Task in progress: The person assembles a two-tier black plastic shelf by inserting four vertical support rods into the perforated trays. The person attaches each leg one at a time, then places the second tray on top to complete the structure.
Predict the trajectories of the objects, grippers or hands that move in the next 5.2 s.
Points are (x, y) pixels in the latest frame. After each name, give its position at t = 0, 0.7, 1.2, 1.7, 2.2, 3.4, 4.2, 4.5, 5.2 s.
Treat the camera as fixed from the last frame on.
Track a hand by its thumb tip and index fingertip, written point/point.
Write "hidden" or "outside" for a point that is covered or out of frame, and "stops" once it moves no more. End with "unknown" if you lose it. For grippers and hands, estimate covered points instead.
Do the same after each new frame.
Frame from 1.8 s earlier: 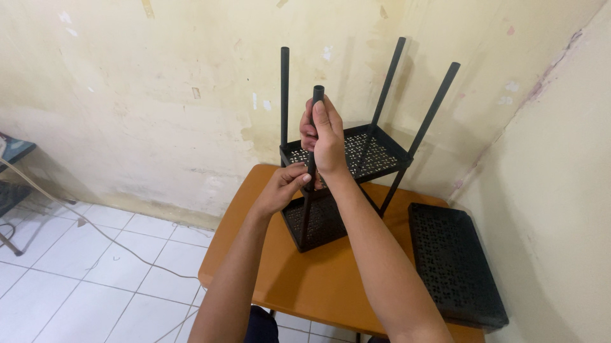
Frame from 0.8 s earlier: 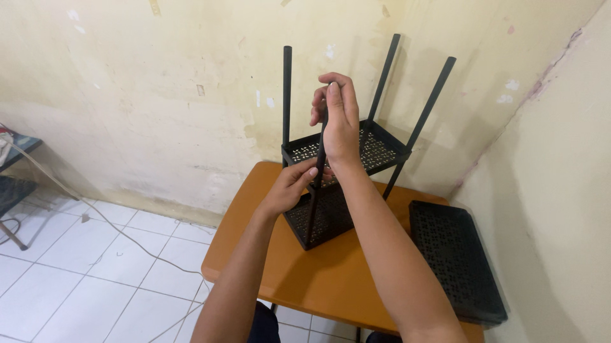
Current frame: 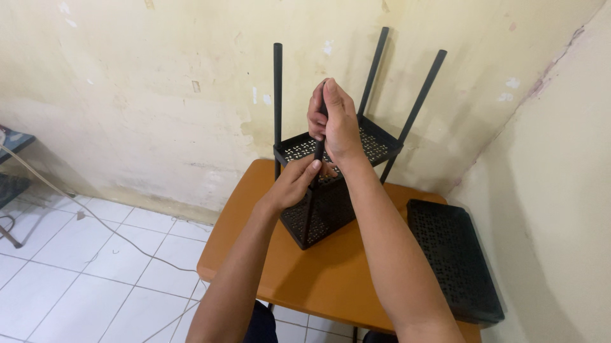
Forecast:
left hand: (318, 160)/(328, 168) (322, 165)/(326, 168) (313, 167)/(324, 169) (318, 173)/(322, 178) (316, 173)/(323, 173) (317, 175)/(324, 174) (320, 181)/(323, 179) (315, 175)/(325, 171) (316, 178)/(320, 180)
right hand: (334, 79)/(320, 106) (338, 89)/(319, 115) (336, 95)/(312, 115) (342, 97)/(321, 122) (339, 90)/(316, 102) (342, 98)/(319, 115) (335, 87)/(317, 86) (332, 85)/(314, 82) (339, 79)/(319, 95)

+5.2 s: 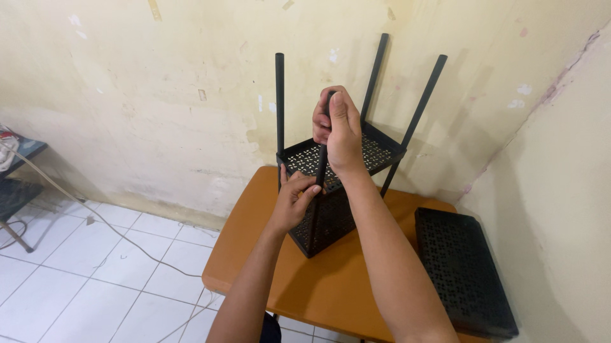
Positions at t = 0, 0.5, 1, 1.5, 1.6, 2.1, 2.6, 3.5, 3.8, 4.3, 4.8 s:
black plastic support rod: (326, 141) (326, 140) (327, 138) (327, 138) (327, 138) (324, 139) (311, 137) (302, 132) (301, 130) (317, 134) (317, 134)
black two-tier shelf frame: (344, 169) (343, 168) (344, 167) (344, 166) (345, 166) (345, 168) (348, 173) (359, 182) stops
left hand: (319, 188)/(323, 191) (319, 187)/(322, 188) (323, 192)/(316, 189) (323, 193)/(315, 190) (323, 193)/(316, 190) (321, 193)/(315, 188) (311, 186)/(312, 182) (306, 168)/(308, 178) (307, 168)/(310, 174) (355, 206)/(353, 198) (434, 277)/(424, 269)
right hand: (340, 92)/(321, 107) (342, 90)/(322, 104) (338, 112)/(321, 130) (340, 113)/(322, 131) (340, 114)/(321, 132) (322, 159)/(321, 137) (428, 154)/(446, 138) (440, 176)/(434, 179) (434, 175)/(430, 177) (483, 215)/(483, 205) (496, 279)/(498, 268)

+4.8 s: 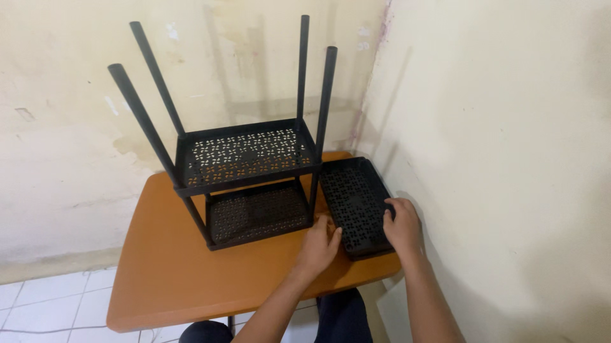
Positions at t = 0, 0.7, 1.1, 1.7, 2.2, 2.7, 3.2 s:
black perforated tray: (357, 204) (357, 199) (374, 167) (388, 129) (328, 138) (271, 102) (231, 45)
left hand: (340, 228)/(331, 224) (340, 227)/(331, 214) (349, 211)/(340, 191) (320, 164)/(318, 143) (223, 132)/(239, 122) (170, 163)/(123, 118) (122, 103)/(73, 38)
right hand: (388, 209)/(388, 199) (396, 228)/(387, 213) (403, 222)/(397, 204) (419, 187)/(438, 160) (400, 143)/(395, 108) (344, 123)/(340, 93) (298, 64)/(288, 55)

